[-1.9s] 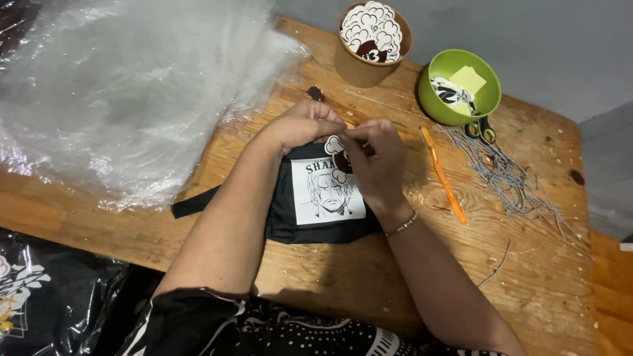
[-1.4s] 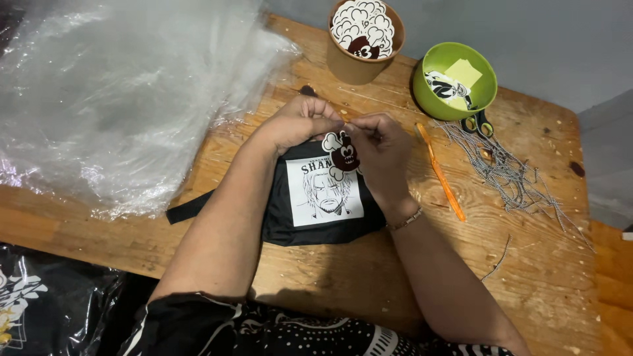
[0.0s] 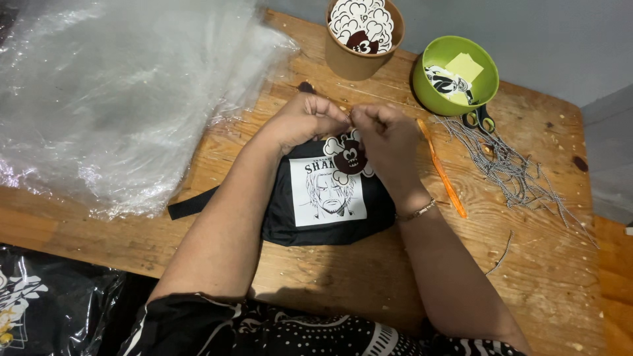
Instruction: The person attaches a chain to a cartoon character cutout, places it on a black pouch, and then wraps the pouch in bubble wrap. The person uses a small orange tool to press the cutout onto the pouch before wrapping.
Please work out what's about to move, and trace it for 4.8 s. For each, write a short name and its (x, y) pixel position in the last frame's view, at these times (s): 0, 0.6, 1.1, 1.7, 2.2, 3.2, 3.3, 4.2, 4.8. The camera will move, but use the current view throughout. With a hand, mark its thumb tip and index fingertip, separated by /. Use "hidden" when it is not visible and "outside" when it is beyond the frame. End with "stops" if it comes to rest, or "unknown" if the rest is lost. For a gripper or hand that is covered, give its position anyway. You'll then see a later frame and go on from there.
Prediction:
left hand: (348, 126)/(352, 118) (346, 122)/(347, 113) (341, 124)/(338, 108) (338, 125)/(343, 112) (342, 125)/(350, 102) (342, 129)/(346, 125) (342, 128)/(346, 126) (343, 132)/(344, 130) (347, 134)/(351, 121)
right hand: (356, 113)/(355, 110) (353, 117)/(353, 116) (353, 120)/(356, 121) (347, 122)/(356, 112) (338, 129)/(344, 125) (349, 127)/(349, 125) (350, 126)/(350, 125) (352, 123)/(354, 122) (350, 127)/(354, 122)

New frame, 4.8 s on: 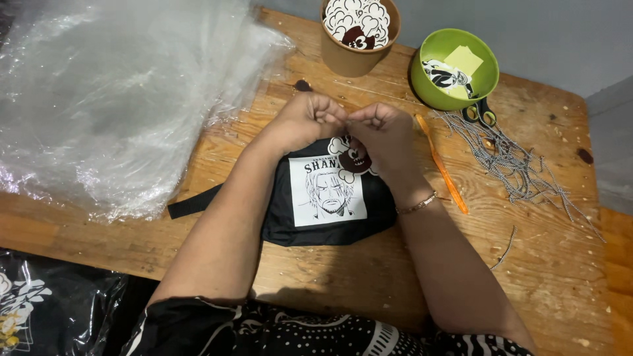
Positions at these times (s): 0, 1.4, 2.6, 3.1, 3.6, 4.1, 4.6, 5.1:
left hand: (345, 131)/(348, 118) (341, 118)/(339, 123) (338, 124)/(340, 119) (344, 150)/(342, 148) (336, 200)/(328, 134) (329, 201)/(327, 132) (349, 158)/(333, 152) (340, 161)/(326, 155)
right hand: (346, 125)/(351, 119) (345, 120)/(343, 122) (350, 148)/(349, 136) (358, 163)/(362, 154) (354, 167)/(356, 127) (375, 147)/(377, 141) (367, 152)/(365, 141) (363, 152)/(362, 142)

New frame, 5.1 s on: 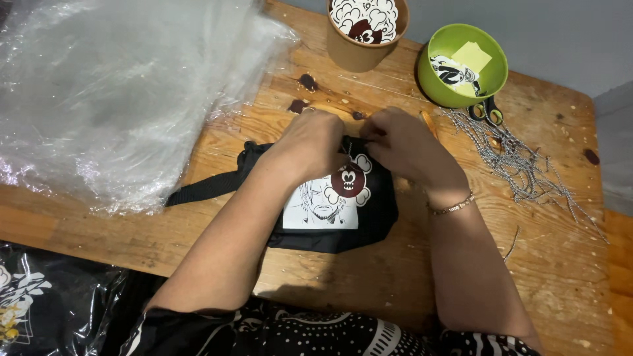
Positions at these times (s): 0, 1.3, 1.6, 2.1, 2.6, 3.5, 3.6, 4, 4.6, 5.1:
black pouch with white portrait print: (320, 195) (336, 170) stops
orange toothbrush: (428, 123) (428, 123) (445, 168) (424, 118) (350, 175) (401, 202) (373, 205) (425, 188) (446, 173) (456, 157)
left hand: (344, 158)/(330, 152) (381, 161)/(371, 121) (385, 160)/(361, 116) (364, 163)/(348, 132) (326, 118)/(346, 127) (335, 138)/(346, 135) (337, 137)/(344, 139) (360, 180)/(344, 127) (359, 184)/(359, 129) (356, 189)/(359, 133)
right hand: (368, 149)/(366, 139) (425, 124)/(437, 136) (438, 164)/(457, 163) (433, 133)/(431, 128) (359, 175)/(355, 175) (412, 203)/(412, 203) (381, 205)/(379, 203) (442, 193)/(432, 186) (462, 178)/(457, 172) (476, 170)/(471, 162)

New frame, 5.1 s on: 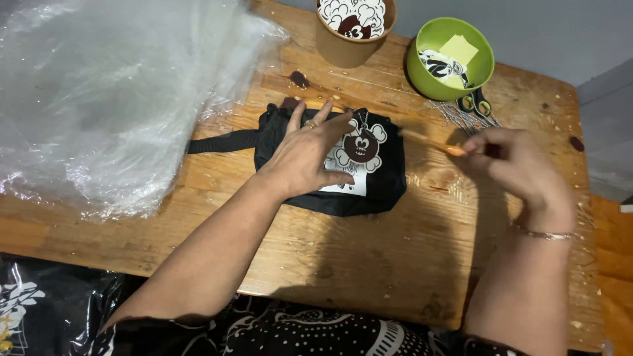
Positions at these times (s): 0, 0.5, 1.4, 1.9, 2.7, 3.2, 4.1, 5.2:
black pouch with white portrait print: (332, 162) (333, 162) (333, 160) (343, 171) (347, 173) (350, 178) (361, 150) (346, 164)
skull and crossbones cutout tag with chain: (360, 145) (360, 145) (360, 145) (367, 155) (376, 159) (380, 160) (393, 152) (373, 179)
orange toothbrush: (447, 148) (420, 156) (415, 114) stops
left hand: (350, 184)/(352, 129) (362, 176)/(350, 116) (339, 145)/(317, 111) (337, 142)/(299, 95) (333, 124)/(332, 101) (328, 111)/(316, 81) (340, 113)/(326, 100) (317, 110)/(282, 90)
right hand: (467, 161)/(462, 154) (419, 164)/(421, 154) (336, 165)/(359, 124) (361, 175)/(387, 133) (356, 165)/(374, 124) (361, 160)/(380, 137) (368, 135)/(392, 136) (361, 170)/(373, 149)

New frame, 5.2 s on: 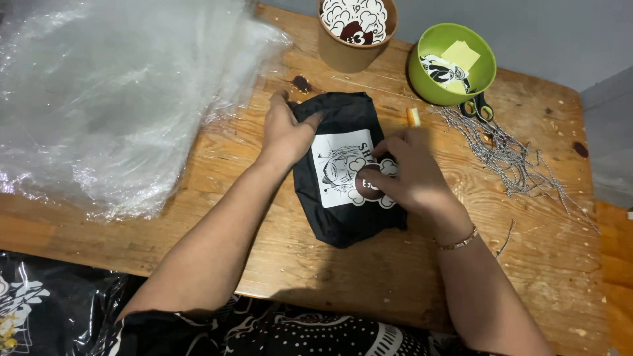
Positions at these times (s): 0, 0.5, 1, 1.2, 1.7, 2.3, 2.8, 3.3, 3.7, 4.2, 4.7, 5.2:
skull and crossbones cutout tag with chain: (372, 183) (371, 184) (359, 175) stops
small white sticker with round logo: hidden hidden hidden hidden hidden hidden (458, 46) (454, 52) (455, 49) (364, 97) (342, 110) (337, 116)
left hand: (318, 115)/(284, 94) (324, 137)/(289, 88) (349, 134)/(337, 103) (352, 146)/(337, 111) (347, 128)/(338, 108) (338, 119)/(342, 116) (334, 117)/(337, 116) (338, 119)/(339, 114) (338, 118)/(336, 112) (320, 100)/(327, 109) (329, 118)/(331, 116) (326, 115)/(328, 110)
right hand: (361, 174)/(373, 153) (364, 162)/(375, 158) (373, 142)/(376, 117) (364, 138)/(367, 120) (430, 92)/(423, 92) (429, 77)/(434, 68) (451, 49)/(451, 47) (463, 38)/(452, 39) (461, 42)/(459, 38) (374, 102)/(371, 91) (351, 111)/(350, 103) (348, 113)/(346, 105)

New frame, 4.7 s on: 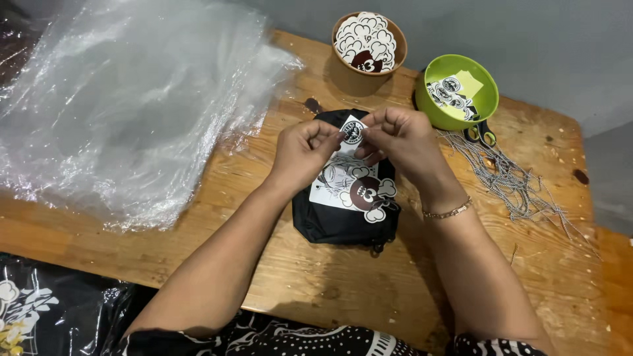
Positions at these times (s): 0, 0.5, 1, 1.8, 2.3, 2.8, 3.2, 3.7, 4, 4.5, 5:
small white sticker with round logo: (353, 132) (348, 137) (343, 134) (330, 139) (325, 139) (324, 139) (324, 139) (325, 139) (326, 139) (331, 140) (331, 140)
left hand: (340, 139)/(342, 137) (338, 137)/(339, 132) (307, 122)/(305, 118) (316, 129)/(315, 128) (312, 130)/(313, 126) (319, 138)/(313, 126) (319, 138)/(312, 126) (323, 139)/(311, 125) (323, 139)/(313, 127) (317, 136)/(314, 124) (330, 129)/(317, 108)
right hand: (362, 134)/(361, 126) (359, 136)/(357, 127) (354, 132)/(350, 125) (337, 135)/(332, 132) (335, 134)/(334, 130) (331, 133)/(332, 128) (330, 133)/(331, 130) (355, 132)/(349, 128) (365, 141)/(359, 135) (368, 153)/(362, 148) (382, 148)/(377, 144)

